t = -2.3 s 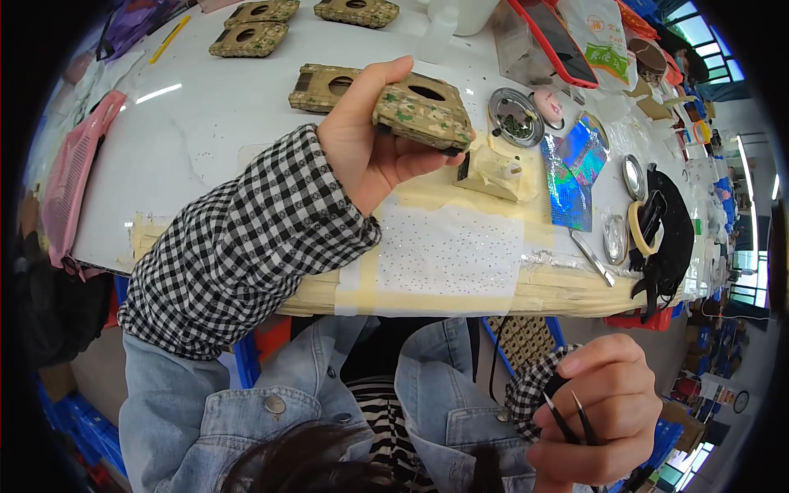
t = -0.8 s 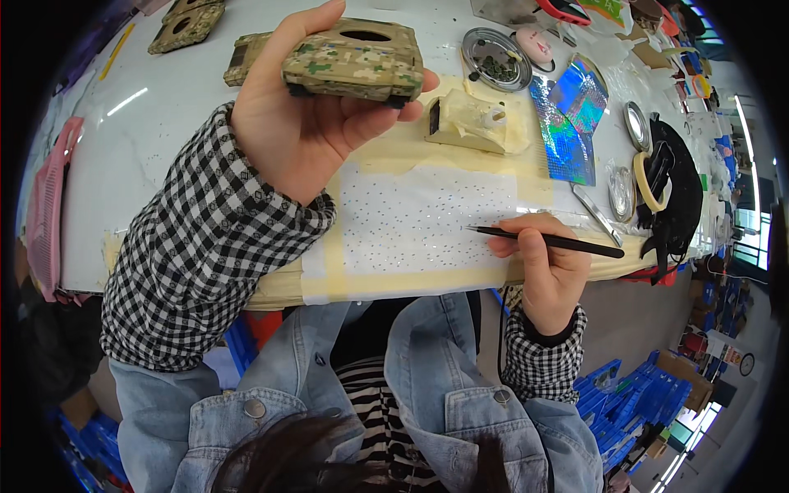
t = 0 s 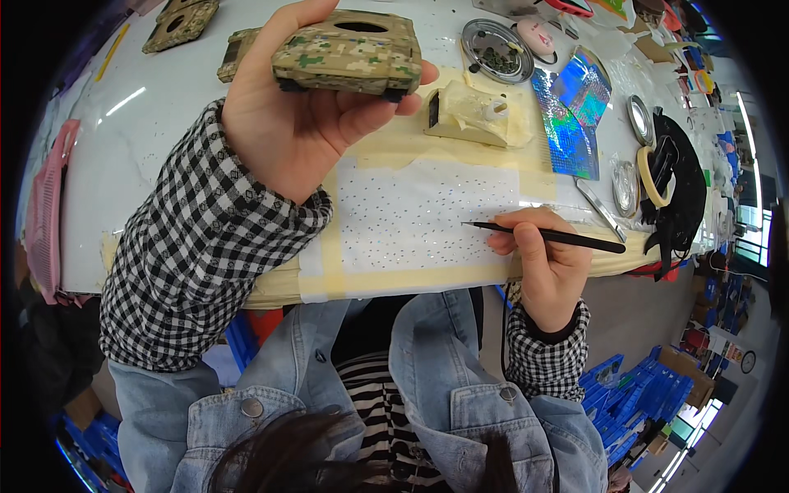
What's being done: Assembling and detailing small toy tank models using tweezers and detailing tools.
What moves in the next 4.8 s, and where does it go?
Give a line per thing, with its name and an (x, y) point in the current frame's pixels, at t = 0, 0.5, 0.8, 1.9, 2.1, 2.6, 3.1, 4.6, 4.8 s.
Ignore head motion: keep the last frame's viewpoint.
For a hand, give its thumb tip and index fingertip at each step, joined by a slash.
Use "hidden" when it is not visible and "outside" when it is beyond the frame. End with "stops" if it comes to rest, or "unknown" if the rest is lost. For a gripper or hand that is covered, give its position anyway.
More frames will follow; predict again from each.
right hand: (518, 225)/(503, 217) (527, 221)/(510, 217) (527, 222)/(510, 217) (522, 224)/(505, 218) (525, 221)/(508, 216) (531, 214)/(510, 211) (524, 216)/(505, 215) (529, 208)/(510, 207) (531, 208)/(510, 207)

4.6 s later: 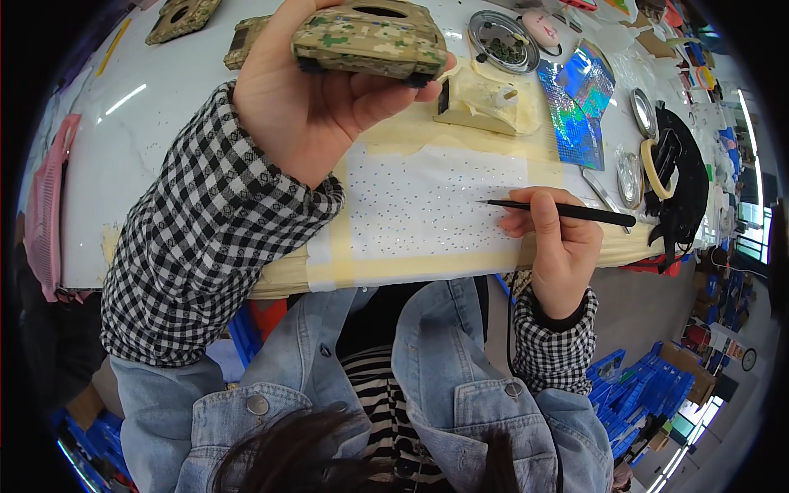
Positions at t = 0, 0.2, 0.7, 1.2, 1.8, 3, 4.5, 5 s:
camouflage toy tank hull: (369, 41) (371, 41) (370, 41) (368, 40) (369, 40) (380, 78) stops
black tweezers: (558, 210) (559, 210) (559, 216) (559, 214) (560, 211) (640, 80) (619, 74) (615, 76)

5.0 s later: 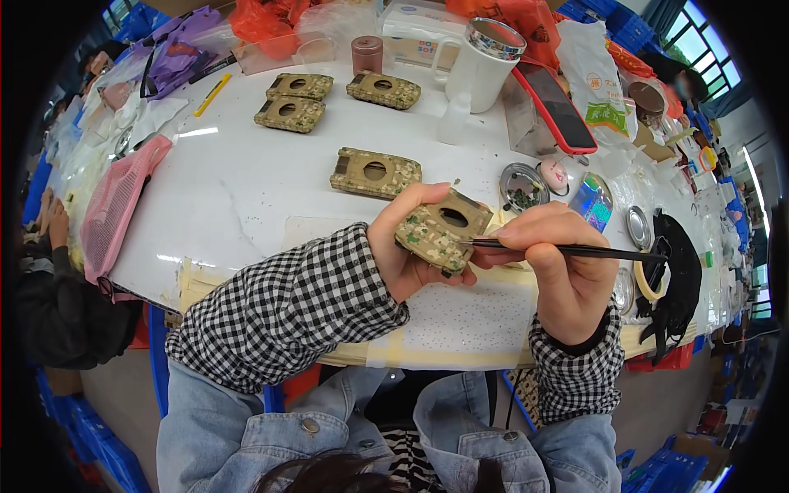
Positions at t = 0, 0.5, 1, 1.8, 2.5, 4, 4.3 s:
right hand: (522, 249)/(510, 238) (534, 240)/(513, 231) stops

